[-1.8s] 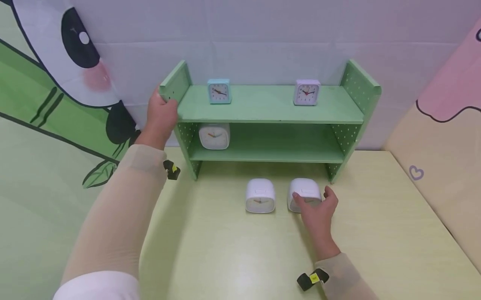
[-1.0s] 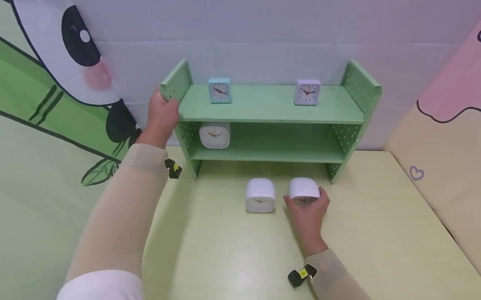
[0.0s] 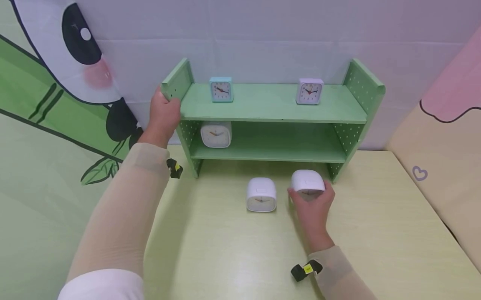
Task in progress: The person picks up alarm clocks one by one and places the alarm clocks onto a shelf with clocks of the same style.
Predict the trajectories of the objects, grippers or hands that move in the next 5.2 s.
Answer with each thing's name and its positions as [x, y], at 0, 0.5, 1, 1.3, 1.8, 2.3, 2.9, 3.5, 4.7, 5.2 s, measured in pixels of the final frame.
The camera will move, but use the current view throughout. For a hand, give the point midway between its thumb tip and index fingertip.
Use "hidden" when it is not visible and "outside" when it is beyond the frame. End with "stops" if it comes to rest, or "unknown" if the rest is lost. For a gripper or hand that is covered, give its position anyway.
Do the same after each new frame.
white rounded alarm clock: [307, 187] [305, 167] [292, 151] [279, 147] [271, 139] [267, 135] [264, 132] stops
right hand: [300, 183] [297, 164] [285, 147] [274, 141] [264, 132] [261, 127] [259, 125] [255, 123] [267, 138] [264, 158]

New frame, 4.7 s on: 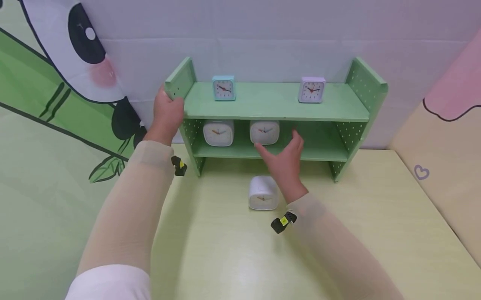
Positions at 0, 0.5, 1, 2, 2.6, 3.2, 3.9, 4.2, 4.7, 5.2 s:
white rounded alarm clock: [263, 193] [263, 193] [263, 193] [264, 191] [265, 190] [269, 187] [292, 173] [303, 163] [316, 146] [319, 136]
right hand: [269, 136] [266, 156] [261, 177] [256, 188] [257, 187] [261, 184] [285, 170] [296, 159] [310, 139] [310, 125]

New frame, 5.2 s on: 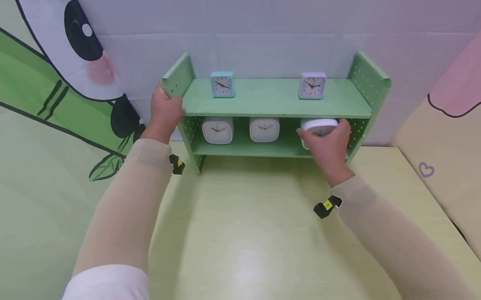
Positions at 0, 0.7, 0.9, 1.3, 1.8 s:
white rounded alarm clock: [319, 133] [310, 129] stops
right hand: [310, 123] [302, 113] stops

